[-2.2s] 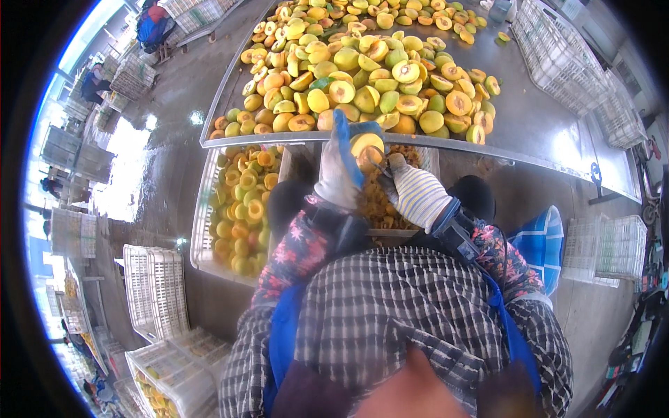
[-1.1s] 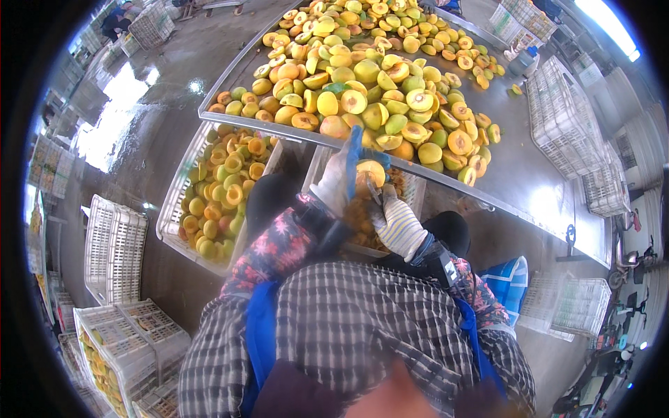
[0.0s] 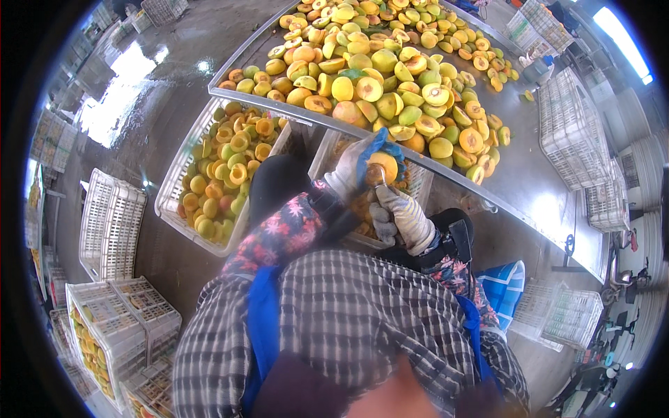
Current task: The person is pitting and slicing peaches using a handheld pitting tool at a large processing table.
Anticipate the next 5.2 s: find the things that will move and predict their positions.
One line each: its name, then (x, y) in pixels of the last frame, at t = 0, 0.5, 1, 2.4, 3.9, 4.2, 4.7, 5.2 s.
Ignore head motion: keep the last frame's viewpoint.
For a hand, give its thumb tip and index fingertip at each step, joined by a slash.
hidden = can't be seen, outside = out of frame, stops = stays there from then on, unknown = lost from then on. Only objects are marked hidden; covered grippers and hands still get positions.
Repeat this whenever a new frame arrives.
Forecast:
metal pitting tool: (384, 184) (392, 201) (400, 206) (376, 170) (382, 188) (388, 184) (400, 191) (399, 200)
yellow peach half: (382, 167) (366, 166) hidden hidden hidden hidden hidden hidden
orange-fleshed peach half: (318, 104) (318, 104) (318, 104) (370, 143) (381, 163) (387, 166) (376, 159) hidden
left hand: (382, 142)/(395, 145) (370, 153)/(369, 135) (301, 97)/(280, 100) (371, 137)/(359, 111) (384, 128)/(395, 138) (389, 131)/(399, 147) (357, 117)/(379, 133) (302, 98)/(283, 87)
right hand: (382, 188)/(373, 199) (402, 197)/(390, 209) (398, 216)/(406, 208) (378, 178)/(385, 165) (392, 181)/(379, 199) (387, 191)/(381, 192) (399, 206)/(402, 198) (403, 211)/(406, 190)

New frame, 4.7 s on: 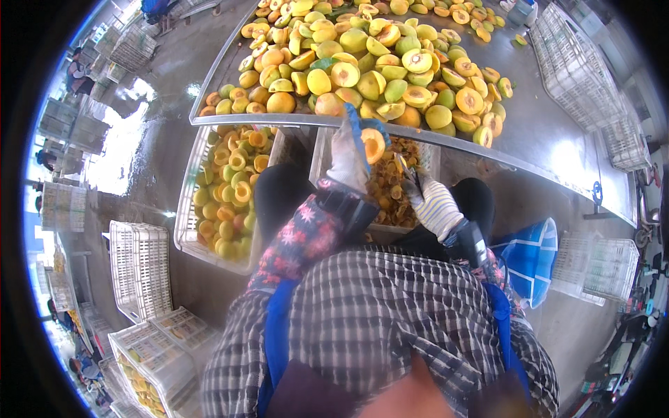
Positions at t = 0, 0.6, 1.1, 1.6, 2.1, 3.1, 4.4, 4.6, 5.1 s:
metal pitting tool: (407, 172) (408, 182) (407, 180) (377, 142) (377, 168) (385, 170) (403, 202) (398, 201) (390, 134)
orange peach half: (280, 102) (280, 102) (274, 87) (352, 131) (362, 144) (380, 154) hidden hidden hidden
left hand: (340, 108)/(368, 118) (283, 102)/(262, 97) (289, 87)/(265, 75) (370, 131)/(357, 105) (364, 141)/(348, 115) (381, 130)/(387, 137) (287, 101)/(275, 92) (297, 112)/(282, 98) (353, 103)/(354, 91)
right hand: (408, 189)/(410, 179) (414, 193)/(413, 170) (411, 193)/(414, 173) (380, 160)/(387, 144) (376, 175)/(386, 158) (391, 174)/(384, 191) (409, 211)/(400, 193) (406, 212)/(396, 192) (390, 155)/(395, 136)

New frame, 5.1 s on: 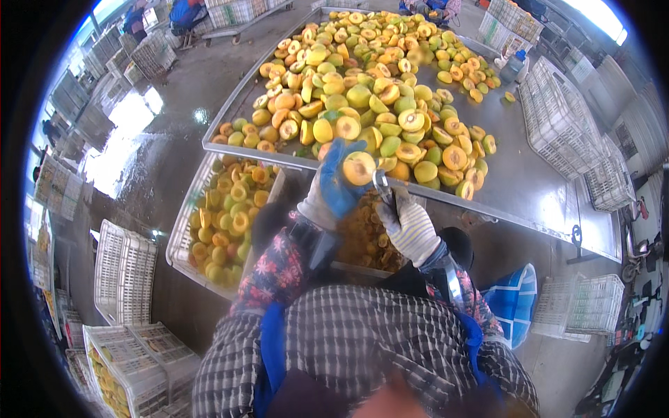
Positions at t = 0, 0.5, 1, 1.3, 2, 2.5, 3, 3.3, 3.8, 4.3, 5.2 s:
metal pitting tool: (384, 189) (382, 206) (387, 220) (383, 219) (378, 216) (379, 214) (385, 211) (384, 212) (382, 219) (389, 208) (379, 227)
yellow peach half: (359, 168) (376, 184) (378, 202) (375, 204) (375, 200) (379, 200) (384, 189) (383, 191) (376, 194) (371, 193) (373, 203)
left hand: (356, 159)/(357, 148) (373, 172)/(375, 163) (375, 169)/(391, 187) (378, 177)/(387, 191) (361, 174)/(381, 186) (377, 178)/(388, 184) (402, 199)/(381, 160) (361, 163)/(386, 169) (353, 164)/(373, 171) (352, 164)/(367, 171) (373, 175)/(377, 169)
right hand: (383, 207)/(388, 191) (378, 217)/(382, 205) (391, 234)/(388, 213) (385, 231)/(382, 219) (376, 233)/(375, 220) (374, 230)/(367, 223) (386, 227)/(394, 211) (383, 225)/(392, 211) (381, 227)/(392, 213) (384, 225)/(391, 213) (382, 242)/(384, 222)

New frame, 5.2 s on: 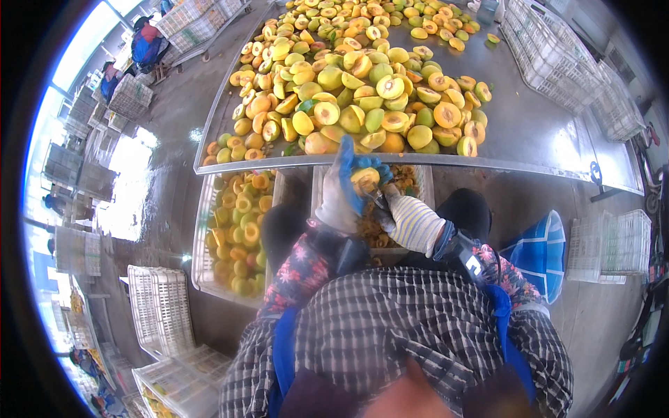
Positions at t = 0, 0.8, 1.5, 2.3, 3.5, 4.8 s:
metal pitting tool: (378, 203) (381, 201) (386, 200) (408, 203) (361, 174) (381, 182)
yellow peach half: (365, 180) (373, 183) (383, 186) hidden hidden hidden
yellow-orange peach half: hidden hidden hidden hidden (337, 165) (366, 168)
left hand: (356, 152)/(362, 144) (383, 172)/(379, 148) (380, 164)/(390, 153) (274, 170)/(264, 157) (311, 152)/(337, 138) (363, 145)/(368, 142)
right hand: (384, 218)/(383, 196) (382, 214)/(377, 202) (388, 207)/(386, 222) (406, 215)/(411, 210) (361, 190)/(365, 167) (384, 184)/(377, 204)

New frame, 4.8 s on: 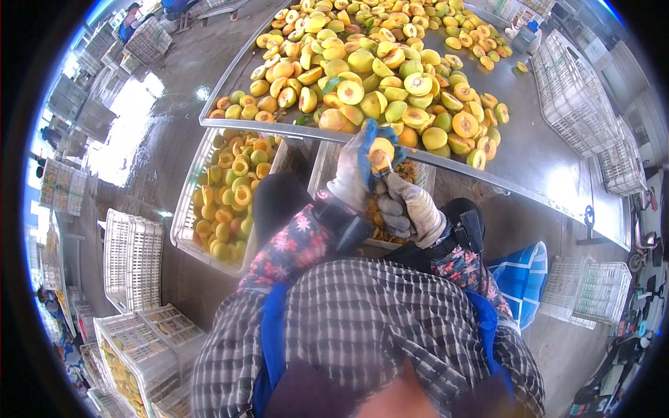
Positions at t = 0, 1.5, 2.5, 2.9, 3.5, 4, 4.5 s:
metal pitting tool: (391, 171) (404, 204) (390, 165) (388, 188) (379, 189) (377, 186) (384, 176)
green-yellow peach half: (352, 115) (349, 96) (372, 150) (374, 160) (375, 162) (375, 162) (383, 156)
left hand: (384, 130)/(387, 129) (352, 108)/(347, 85) (392, 158)/(381, 126) (383, 154)/(387, 146) (347, 133)/(383, 145) (360, 141)/(384, 146) (386, 162)/(392, 145)
right hand: (394, 173)/(383, 192) (407, 222)/(406, 204) (387, 178)/(397, 166) (388, 192)/(399, 175) (376, 200)/(372, 183) (374, 192)/(367, 185) (383, 185)/(375, 190)

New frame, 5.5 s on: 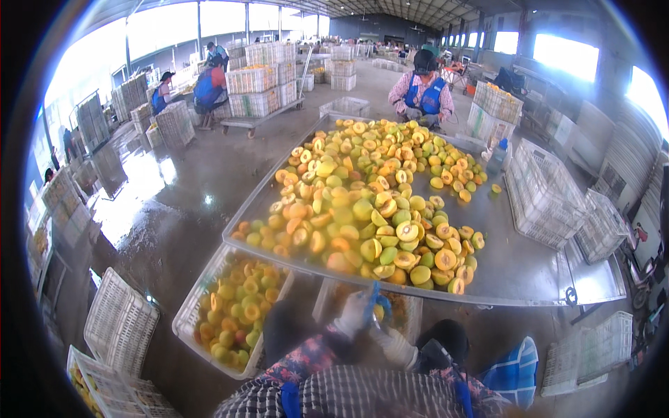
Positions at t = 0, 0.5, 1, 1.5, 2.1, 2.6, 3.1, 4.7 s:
metal pitting tool: (376, 323) (379, 319) (389, 314) (391, 311) (392, 320) (391, 328) stops
green-yellow peach half: (378, 311) (383, 303) (368, 300) (356, 305) (227, 286) hidden hidden hidden
left hand: (379, 296)/(384, 295) (370, 279)/(385, 289) (351, 281)/(373, 282) (351, 300)/(360, 289) (239, 284)/(226, 279) (266, 308)/(260, 285) (261, 271)/(258, 260) (224, 333)/(211, 322)
right hand: (373, 328)/(366, 332) (374, 326)/(370, 321) (383, 326)/(383, 319) (393, 320)/(396, 312) (394, 331)/(395, 320) (395, 339)/(392, 327) (390, 335)/(391, 323) (383, 339)/(385, 323)

